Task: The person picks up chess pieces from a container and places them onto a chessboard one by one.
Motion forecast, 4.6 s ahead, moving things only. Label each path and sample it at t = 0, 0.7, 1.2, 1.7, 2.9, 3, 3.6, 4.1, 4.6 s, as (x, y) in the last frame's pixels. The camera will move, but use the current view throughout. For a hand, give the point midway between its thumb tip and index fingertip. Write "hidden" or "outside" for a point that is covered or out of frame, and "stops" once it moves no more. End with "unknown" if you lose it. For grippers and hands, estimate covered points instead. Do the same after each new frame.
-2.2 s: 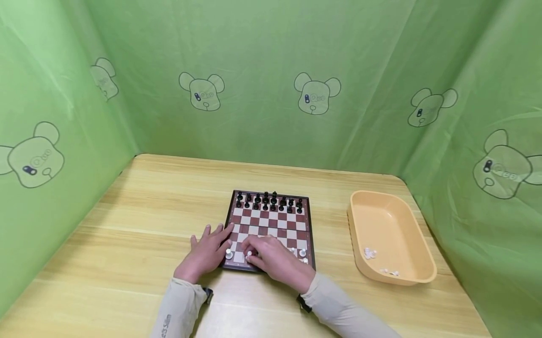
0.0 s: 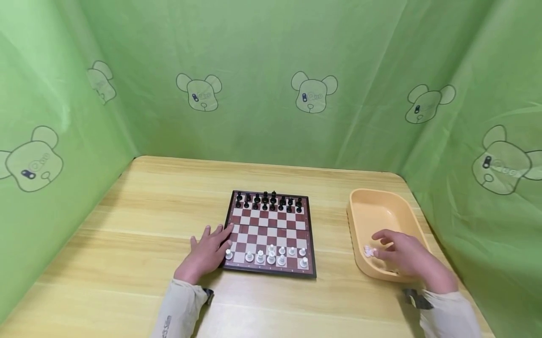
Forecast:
white chess pawn: (372, 252) (371, 251) (371, 251) (386, 233) (366, 216) (363, 216) (300, 222) (272, 229) (265, 236)
right hand: (385, 244) (380, 250) (379, 251) (393, 229) (377, 216) (374, 216) (312, 222) (284, 229) (275, 238)

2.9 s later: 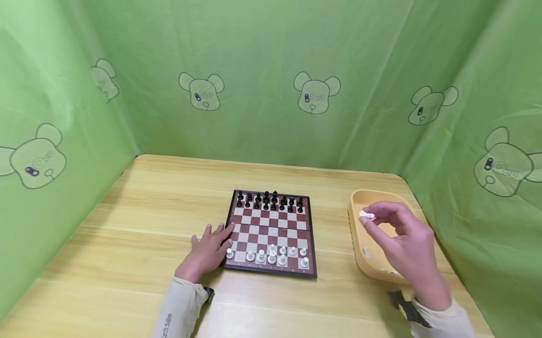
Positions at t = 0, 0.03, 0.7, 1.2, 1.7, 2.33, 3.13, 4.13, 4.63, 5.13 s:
white chess pawn: (367, 216) (364, 216) (302, 222) (274, 228) (266, 235) (263, 244) stops
right hand: (378, 216) (375, 217) (313, 222) (285, 229) (276, 237) (274, 245) (273, 248) (366, 227) (395, 261) (398, 265)

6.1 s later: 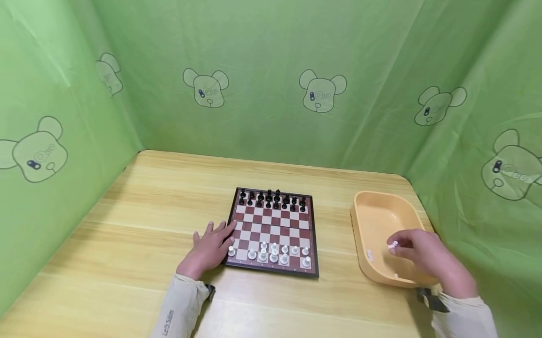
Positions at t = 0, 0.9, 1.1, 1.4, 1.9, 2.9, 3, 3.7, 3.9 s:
white chess pawn: (393, 245) (373, 221) (366, 216) (354, 209) (328, 207) (286, 207) (283, 209) (261, 219) (256, 225)
right hand: (401, 246) (380, 221) (374, 215) (362, 210) (338, 210) (296, 207) (293, 209) (273, 219) (268, 225)

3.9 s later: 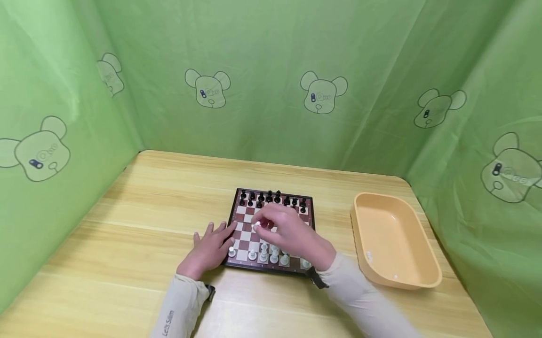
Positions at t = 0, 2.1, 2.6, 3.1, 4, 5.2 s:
white chess pawn: (257, 225) (253, 244) stops
right hand: (268, 225) (264, 243) (264, 246) (277, 235) (379, 234) unknown

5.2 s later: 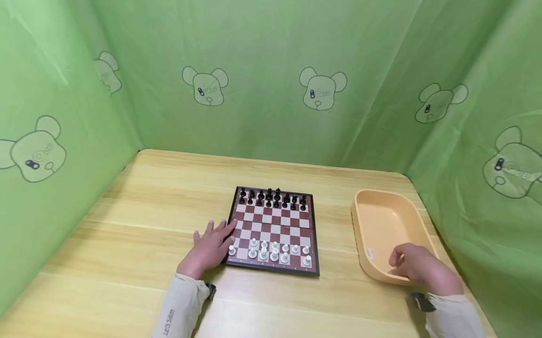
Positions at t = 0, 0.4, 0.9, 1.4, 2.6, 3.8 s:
white chess pawn: hidden hidden (391, 251) (389, 227) (367, 202) (271, 212)

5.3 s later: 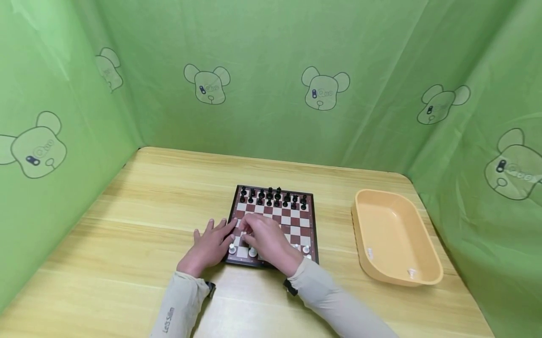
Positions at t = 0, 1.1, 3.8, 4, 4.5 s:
white chess pawn: (412, 273) (412, 273) hidden (398, 261) (401, 244)
right hand: (256, 233) (255, 238) (410, 264) (408, 260) (408, 239)

